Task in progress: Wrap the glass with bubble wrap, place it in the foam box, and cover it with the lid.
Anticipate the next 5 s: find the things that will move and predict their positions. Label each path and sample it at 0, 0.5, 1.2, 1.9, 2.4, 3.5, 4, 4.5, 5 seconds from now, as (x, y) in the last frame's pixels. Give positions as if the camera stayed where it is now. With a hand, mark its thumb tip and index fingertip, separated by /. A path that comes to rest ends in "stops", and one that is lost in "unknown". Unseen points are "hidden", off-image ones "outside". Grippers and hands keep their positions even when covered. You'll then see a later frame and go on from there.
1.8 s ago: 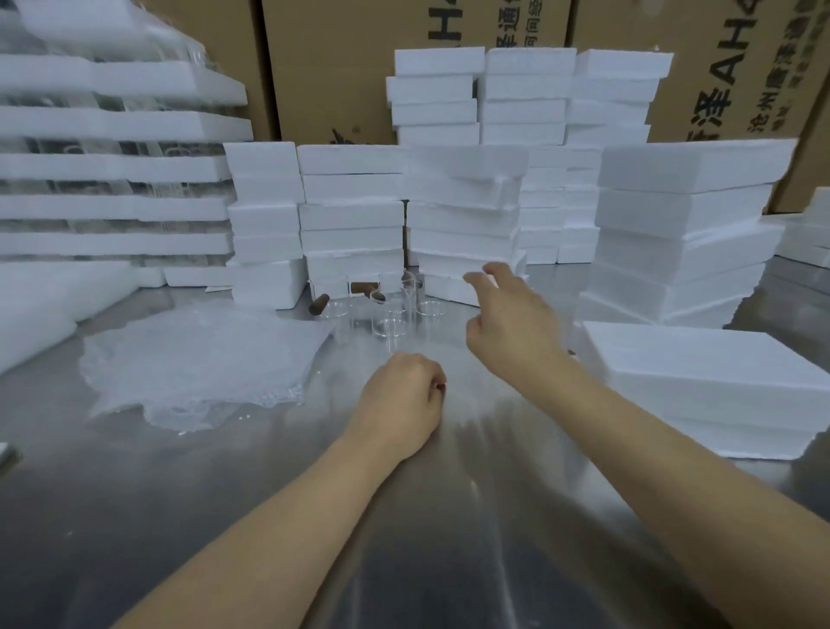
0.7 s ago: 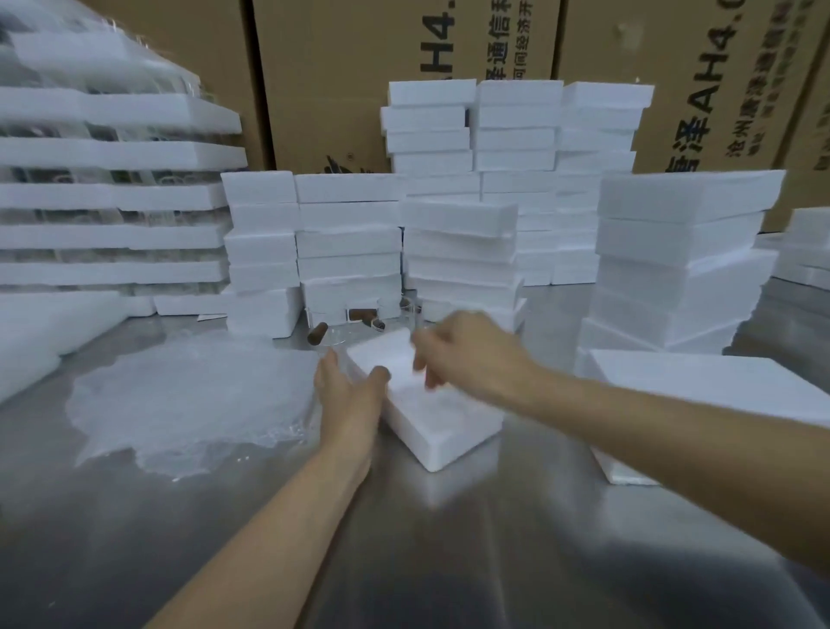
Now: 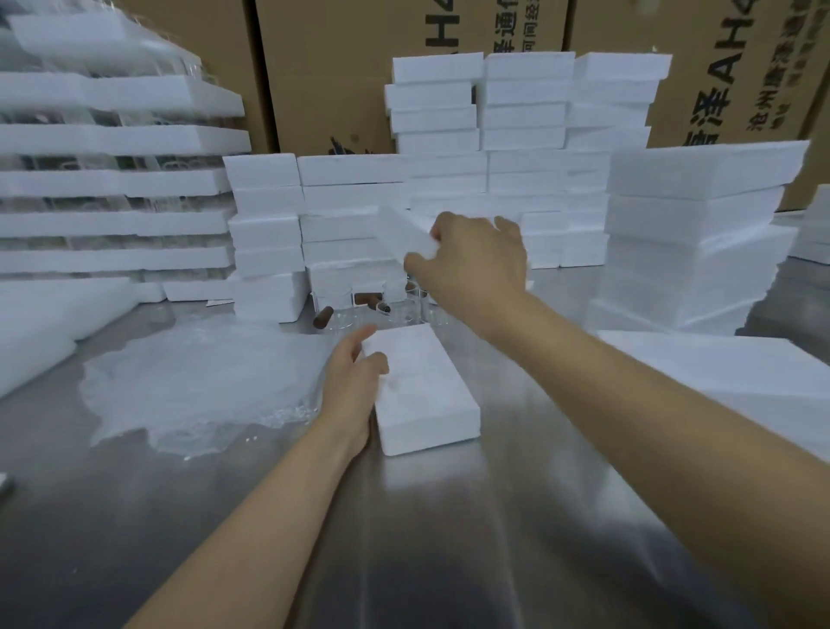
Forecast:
white foam box half: (423, 389) (419, 397) (459, 404) (489, 432) stops
white foam lid: (421, 236) (499, 351) (583, 383) stops
glass cup with wooden handle: (393, 315) (393, 315) (393, 315) (406, 309) (443, 333) (495, 305) (500, 297) (491, 300) (514, 298)
bubble wrap piece: (205, 379) (205, 379) (205, 379) (205, 379) (193, 381) (308, 368) (282, 288) (302, 244) (391, 316)
pile of bubble wrap sheets: (202, 388) (202, 388) (202, 388) (202, 388) (174, 392) (250, 390) (247, 408) stops
left hand: (382, 368)/(376, 325) (378, 372)/(384, 322) (402, 330)/(400, 308) (393, 341)/(393, 341) (273, 371)/(271, 339) (364, 385)/(339, 368) (290, 280)/(300, 274) (328, 301)/(337, 302) (421, 349)/(400, 352)
right hand: (416, 247)/(435, 245) (442, 373)/(454, 361) (440, 428)/(464, 400) (430, 387)/(450, 303) (420, 372)/(462, 300) (464, 327)/(524, 268) (483, 307)/(536, 262) (479, 306)/(518, 273) (485, 300)/(528, 294)

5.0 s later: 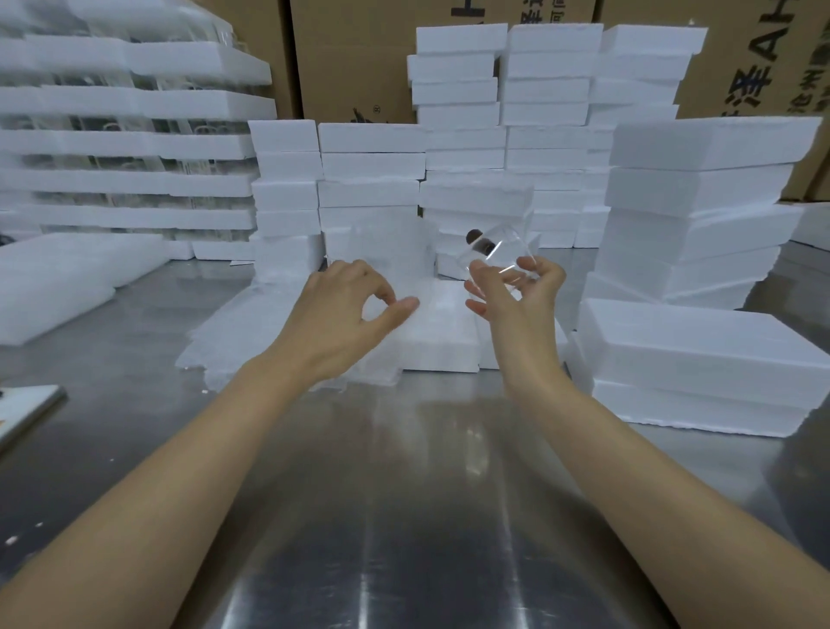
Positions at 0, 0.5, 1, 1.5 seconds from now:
glass cup with wooden handle: (501, 257) (504, 243) (457, 278) (441, 282)
bubble wrap piece: (386, 266) (400, 292) (406, 298) (403, 311)
left hand: (412, 297)/(397, 304) (381, 279)/(389, 294) (401, 270)/(410, 278) (404, 256)/(413, 263)
right hand: (473, 257)/(512, 253) (531, 228)/(496, 222) (429, 282)/(451, 313) (432, 273)/(423, 306)

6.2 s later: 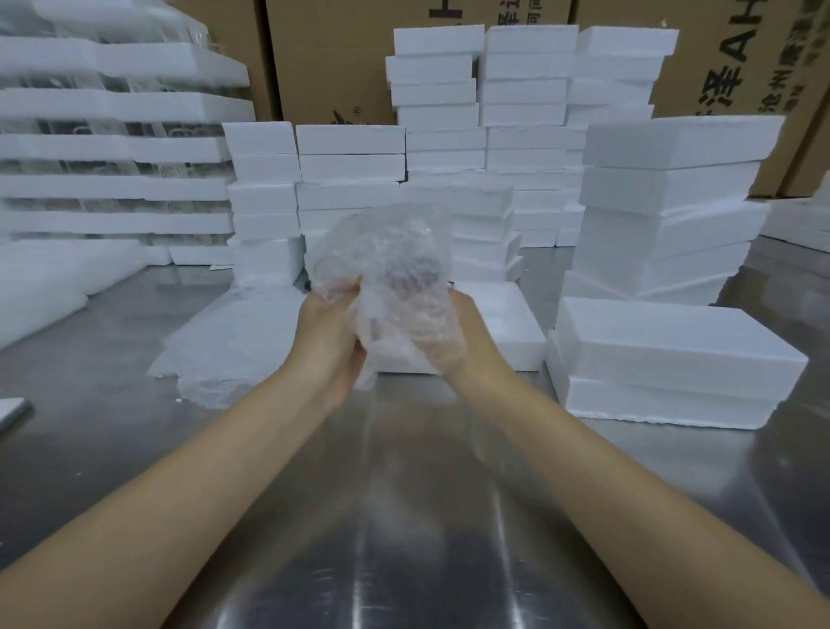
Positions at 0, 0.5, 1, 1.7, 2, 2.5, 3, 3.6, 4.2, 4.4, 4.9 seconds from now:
glass cup with wooden handle: (399, 279) (456, 270) (441, 289) (417, 287) (425, 298) (382, 287) (430, 262) (441, 294) (388, 297) (391, 296) (408, 313)
bubble wrap piece: (389, 275) (469, 279) (460, 291) (430, 281) (434, 292) (377, 270) (430, 258) (438, 277) (382, 292) (385, 287) (402, 301)
left hand: (363, 281)/(381, 276) (446, 312)/(439, 281) (445, 317)/(407, 244) (413, 307)/(400, 272) (463, 316)/(409, 265) (374, 254)/(406, 259) (390, 251)/(423, 271) (450, 313)/(436, 275) (373, 299)/(405, 295) (369, 303)/(370, 328) (386, 290)/(399, 302)
right hand: (388, 304)/(396, 310) (426, 295)/(417, 335) (455, 326)/(456, 305) (414, 308)/(413, 295) (432, 290)/(432, 302) (370, 333)/(404, 241) (440, 263)/(432, 248) (429, 293)/(419, 257) (383, 292)/(410, 251) (406, 304)/(399, 273) (405, 314)/(406, 276)

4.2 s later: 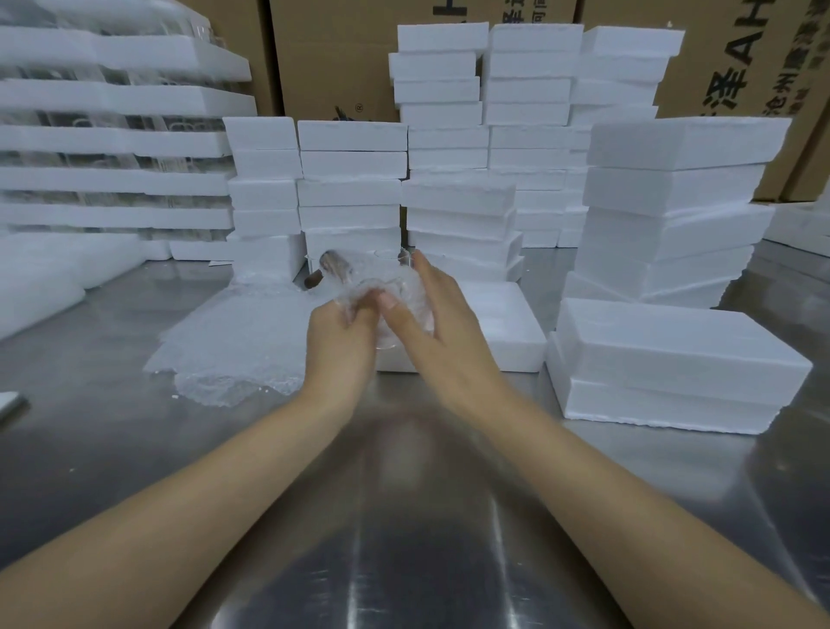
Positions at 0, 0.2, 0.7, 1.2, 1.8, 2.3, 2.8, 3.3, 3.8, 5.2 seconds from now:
glass cup with wooden handle: (386, 296) (390, 295) (407, 313) (415, 299) (406, 286) (426, 298) (410, 277) (400, 286) (379, 313) (423, 285)
bubble wrap piece: (381, 291) (384, 286) (401, 300) (418, 288) (406, 275) (428, 293) (412, 270) (403, 284) (379, 313) (423, 285)
left hand: (372, 298)/(404, 294) (368, 301)/(368, 327) (385, 289)/(398, 301) (412, 285)/(407, 247) (395, 291)/(408, 270) (393, 327)/(423, 312) (424, 304)/(406, 309) (359, 252)/(382, 257) (306, 228)/(365, 274) (372, 270)/(385, 277)
right hand: (382, 291)/(410, 249) (405, 303)/(399, 272) (403, 313)/(406, 275) (426, 259)/(416, 269) (408, 287)/(400, 281) (423, 313)/(429, 310) (429, 263)/(429, 277) (417, 266)/(407, 277) (391, 287)/(373, 299) (457, 271)/(445, 267)

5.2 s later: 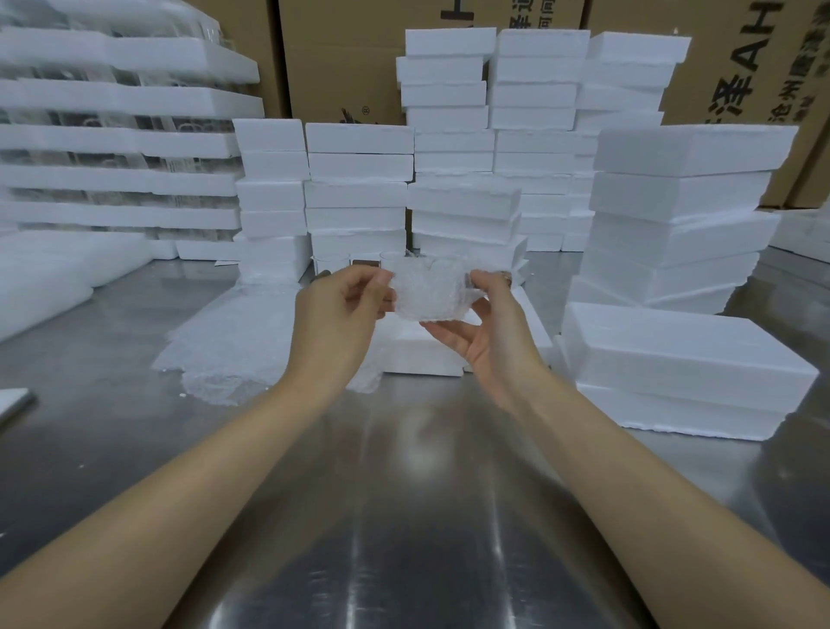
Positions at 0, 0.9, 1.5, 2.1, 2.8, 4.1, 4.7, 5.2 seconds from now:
white foam box half: (421, 348) (421, 348) (421, 348) (421, 348) (421, 348) (362, 372) (358, 383) (361, 373)
glass cup with wooden handle: (431, 288) (413, 297) (395, 307) (409, 321) (351, 290) (336, 326) (342, 341) (356, 335)
bubble wrap piece: (431, 288) (414, 291) (395, 300) (409, 311) (350, 286) (336, 326) (342, 341) (356, 335)
pile of bubble wrap sheets: (240, 340) (240, 340) (240, 340) (240, 340) (240, 340) (240, 340) (240, 340) (169, 335)
left hand: (380, 272)/(393, 279) (432, 295)/(427, 258) (387, 288)/(410, 246) (405, 298)/(415, 296) (342, 269)/(367, 273) (345, 290)/(348, 281) (356, 322)/(339, 330) (287, 332)/(268, 336)
right hand: (464, 274)/(452, 270) (434, 289)/(431, 253) (422, 282)/(431, 276) (420, 291)/(424, 294) (439, 323)/(428, 327) (390, 382)/(379, 359) (372, 384)/(393, 347) (380, 376)/(396, 353)

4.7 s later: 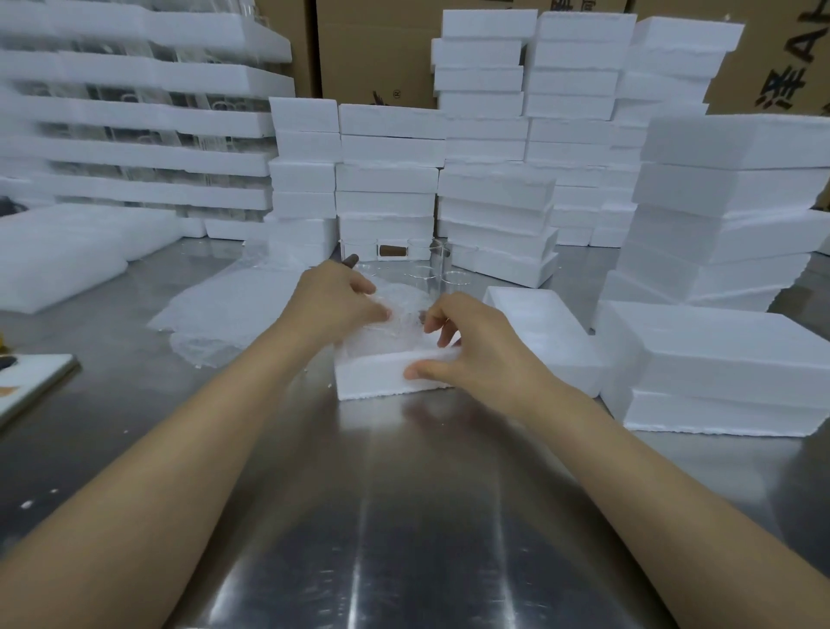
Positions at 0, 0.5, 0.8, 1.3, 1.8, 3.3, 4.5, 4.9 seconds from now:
white foam box half: (402, 363) (401, 354) (406, 349) (435, 347) (435, 347) (435, 347) (442, 355) (443, 348)
white foam lid: (547, 335) (547, 335) (547, 335) (547, 335) (543, 341) (468, 239) (459, 306) (458, 296)
glass cup with wooden handle: (386, 322) (403, 315) (403, 315) (403, 315) (403, 315) (403, 315) hidden hidden
bubble wrap piece: (386, 322) (403, 315) (403, 315) (403, 315) (403, 315) (403, 315) hidden hidden
pile of bubble wrap sheets: (233, 309) (210, 309) stops
left hand: (386, 306)/(369, 313) (316, 313)/(296, 316) (372, 270)/(350, 316) (410, 274)/(389, 281) (425, 311)/(407, 309) (392, 218)/(397, 234) (371, 282)/(383, 271) (387, 276)/(395, 272)
right hand: (402, 368)/(425, 332) (410, 361)/(427, 338) (417, 354)/(426, 336) (501, 309)/(488, 287) (512, 312)/(527, 299) (472, 269)/(479, 248) (492, 277)/(482, 270) (502, 279)/(482, 271)

